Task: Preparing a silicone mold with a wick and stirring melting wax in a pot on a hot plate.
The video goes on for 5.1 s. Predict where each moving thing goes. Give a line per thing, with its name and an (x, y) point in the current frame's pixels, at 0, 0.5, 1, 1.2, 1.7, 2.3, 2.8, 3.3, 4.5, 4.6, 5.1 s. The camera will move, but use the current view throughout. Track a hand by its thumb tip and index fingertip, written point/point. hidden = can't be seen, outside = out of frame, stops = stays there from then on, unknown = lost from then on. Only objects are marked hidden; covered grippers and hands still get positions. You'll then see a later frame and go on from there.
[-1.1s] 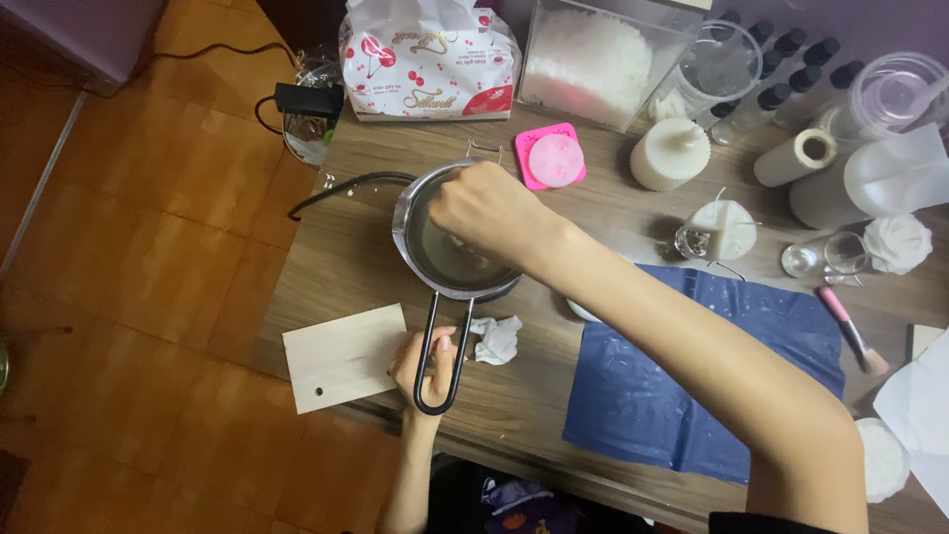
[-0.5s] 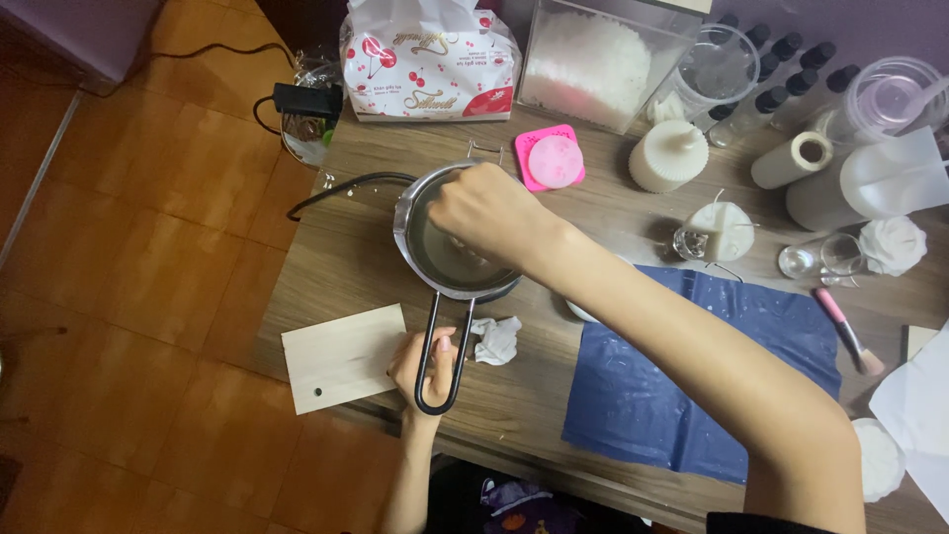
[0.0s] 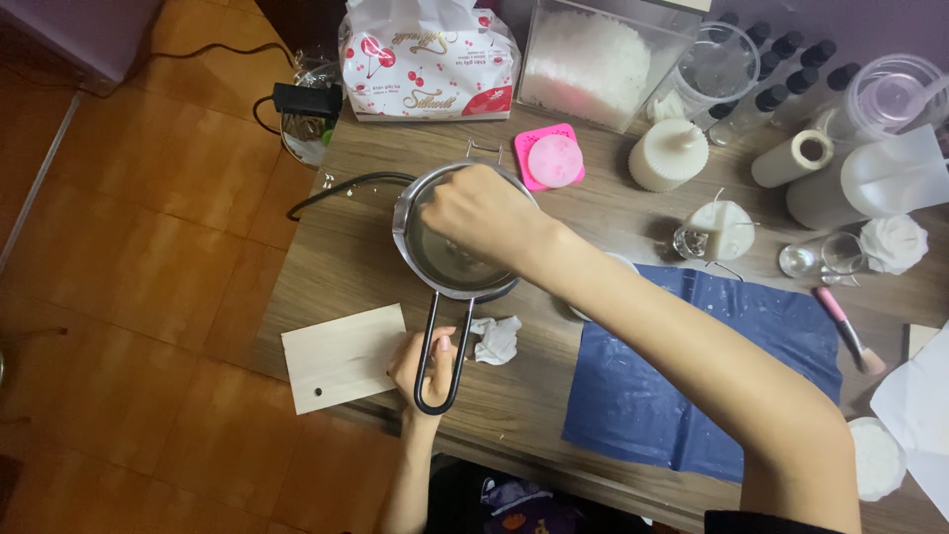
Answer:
right hand: (449, 221)/(453, 229) (457, 231)/(461, 232) (462, 224)/(463, 232) (461, 225)/(463, 235) (477, 220)/(476, 227) (474, 217)/(468, 222) (476, 205)/(473, 216) (470, 226)/(467, 234) (463, 226)/(461, 231) (468, 231)/(468, 235) (473, 233)/(464, 229)

